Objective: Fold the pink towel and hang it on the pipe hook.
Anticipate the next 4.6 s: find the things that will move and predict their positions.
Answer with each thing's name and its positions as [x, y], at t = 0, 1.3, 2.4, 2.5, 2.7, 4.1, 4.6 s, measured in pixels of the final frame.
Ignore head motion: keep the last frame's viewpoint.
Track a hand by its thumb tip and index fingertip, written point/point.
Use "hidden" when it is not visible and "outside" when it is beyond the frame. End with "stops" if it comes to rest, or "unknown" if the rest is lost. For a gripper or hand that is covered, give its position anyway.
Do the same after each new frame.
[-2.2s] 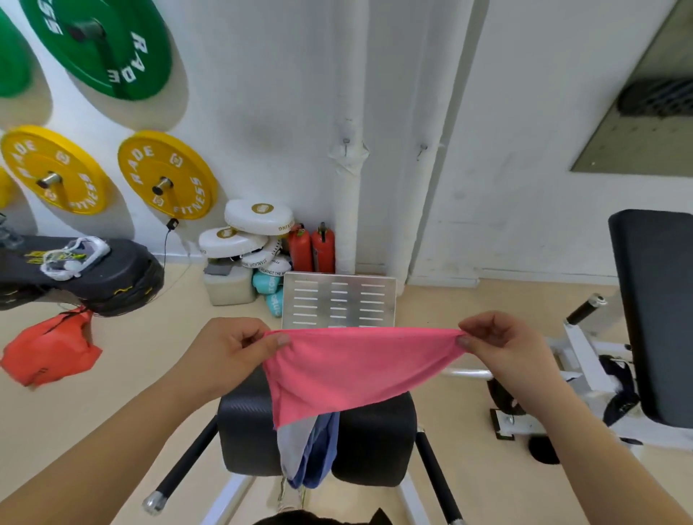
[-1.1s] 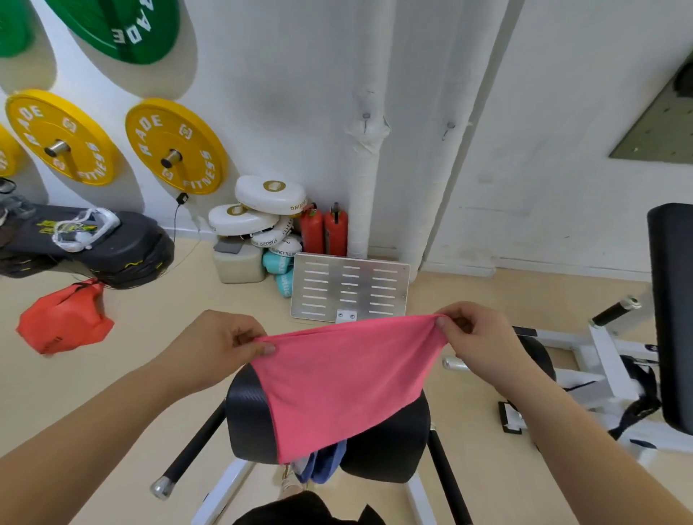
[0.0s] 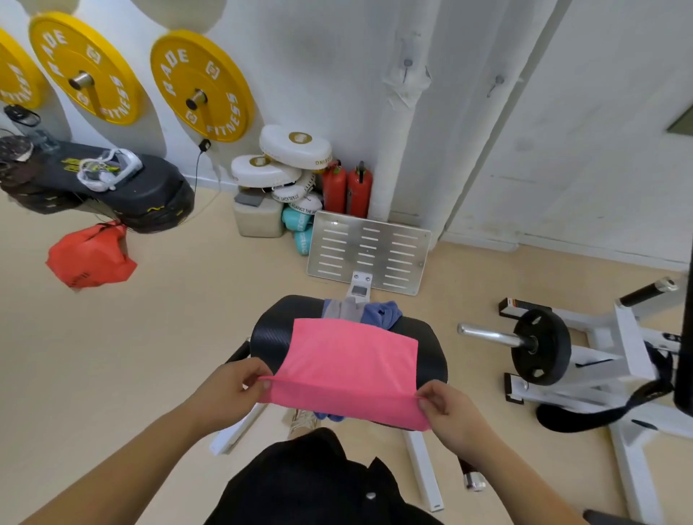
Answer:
pink towel: [349, 371] [348, 349] [264, 322] [266, 321] [288, 321] [282, 324] [299, 330]
left hand: [262, 384]/[268, 390] [307, 325]/[301, 322] [226, 277]/[218, 286] [236, 278]/[227, 287] [279, 295]/[271, 299] [276, 316]/[282, 306] [298, 322]/[300, 309]
right hand: [425, 405]/[416, 405] [409, 344]/[403, 347] [319, 321]/[320, 311] [320, 321]/[311, 312] [331, 319]/[324, 312] [282, 329]/[292, 311] [321, 330]/[310, 316]

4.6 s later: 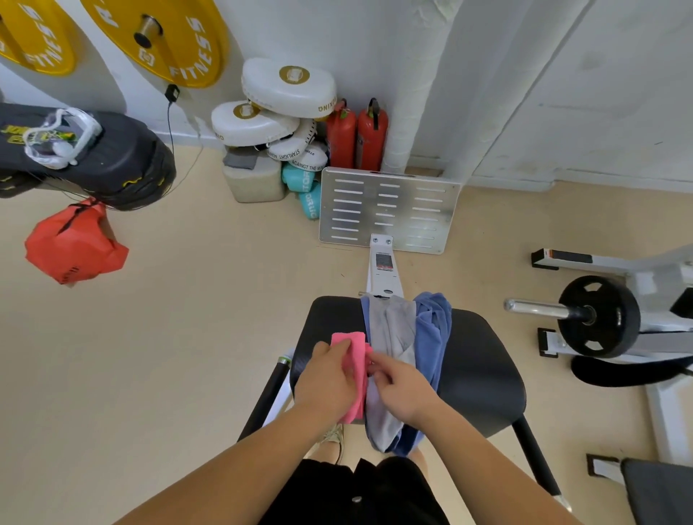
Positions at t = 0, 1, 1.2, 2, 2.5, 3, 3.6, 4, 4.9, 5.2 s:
pink towel: [353, 373] [374, 438] [375, 476] [140, 400] [7, 238] [172, 24] outside outside outside outside
left hand: [350, 363]/[348, 341] [379, 465]/[380, 426] outside/[386, 469] [21, 470]/[33, 428] outside outside outside outside outside outside
right hand: [382, 374]/[361, 351] [394, 493]/[399, 424] [402, 516]/[409, 486] [125, 437]/[156, 376] outside outside outside unknown

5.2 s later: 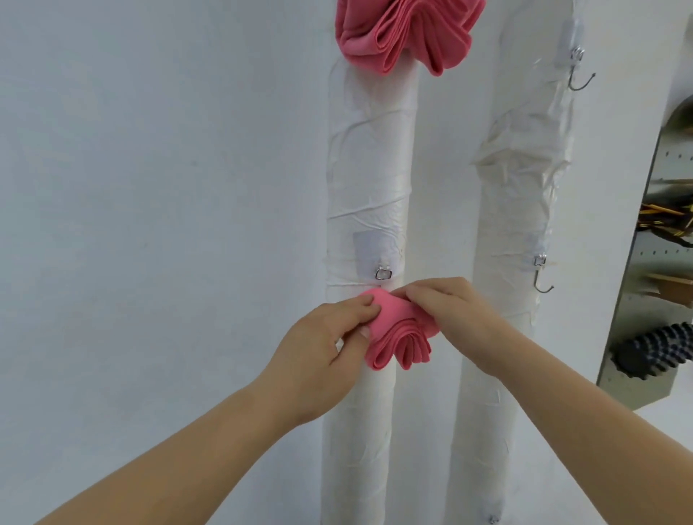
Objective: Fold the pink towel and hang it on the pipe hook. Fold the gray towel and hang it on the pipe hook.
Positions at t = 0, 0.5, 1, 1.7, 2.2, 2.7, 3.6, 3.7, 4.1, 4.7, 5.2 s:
pink towel: [397, 326] [395, 325] [371, 328] [370, 332] hidden hidden hidden hidden hidden hidden hidden
left hand: [365, 327]/[380, 301] [372, 319]/[383, 294] [318, 351]/[324, 319] outside unknown
right hand: [411, 290]/[390, 305] [417, 293]/[406, 313] [377, 304]/[370, 317] outside unknown

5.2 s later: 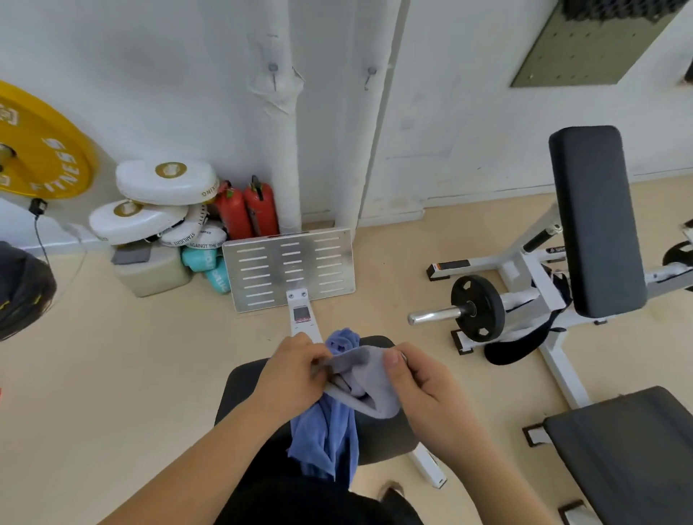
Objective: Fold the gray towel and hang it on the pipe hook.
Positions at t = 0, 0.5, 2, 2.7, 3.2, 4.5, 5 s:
gray towel: [363, 381] [301, 283] [340, 502] outside [334, 440] [318, 392] [317, 375]
left hand: [321, 366]/[334, 370] [189, 241]/[201, 249] outside outside [241, 426]/[246, 445] [268, 370]/[269, 351] [263, 352]/[264, 343]
right hand: [387, 352]/[379, 378] [382, 227]/[360, 240] outside outside [408, 388]/[398, 405] [350, 334]/[350, 335] [361, 320]/[361, 318]

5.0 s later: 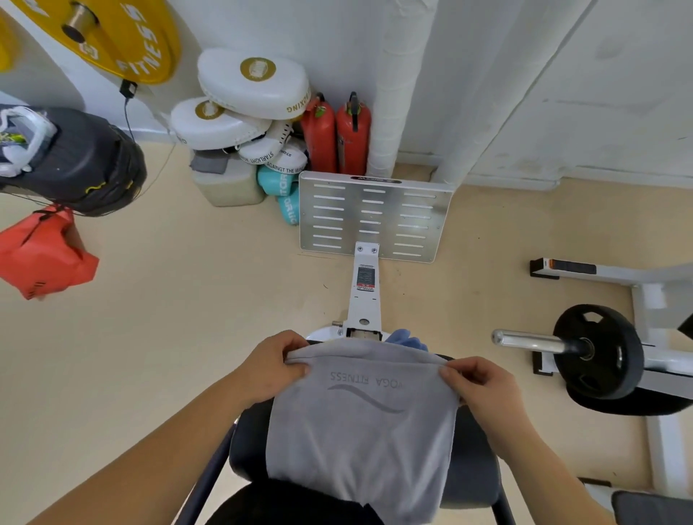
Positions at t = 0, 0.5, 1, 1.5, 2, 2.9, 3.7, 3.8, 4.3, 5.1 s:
gray towel: [363, 424] outside outside outside outside outside outside outside outside [334, 463]
left hand: [305, 368]/[309, 355] [295, 510]/[281, 499] outside outside outside outside outside outside outside [250, 404]/[252, 408]
right hand: [443, 375]/[444, 373] [525, 520]/[520, 518] outside outside outside outside outside outside outside [419, 420]/[418, 416]

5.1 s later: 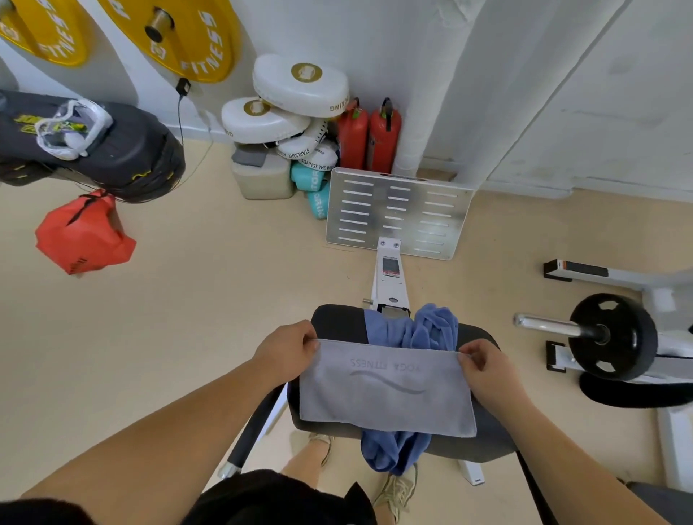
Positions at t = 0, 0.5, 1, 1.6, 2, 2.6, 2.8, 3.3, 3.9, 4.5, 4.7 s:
gray towel: [387, 389] [387, 389] [358, 397] [342, 397] [344, 389] [339, 388] [338, 390] [336, 385] [371, 386] [373, 390] [380, 410]
left hand: [312, 337]/[313, 342] [320, 371]/[317, 359] [281, 354]/[273, 360] [352, 367]/[340, 356] [364, 375]/[367, 369] [320, 386]/[299, 374] [316, 384]/[305, 379] [329, 388]/[324, 365] [370, 383]/[369, 357] [373, 405]/[371, 355] [364, 424]/[381, 367]
right hand: [461, 355]/[460, 354] [452, 378]/[451, 374] [435, 386]/[439, 380] [393, 411]/[388, 386] [405, 414]/[394, 397] [369, 414]/[370, 398] [370, 413]/[379, 397] [333, 413]/[346, 358] [391, 404]/[383, 368] [389, 417]/[384, 383] [390, 420]/[412, 370]

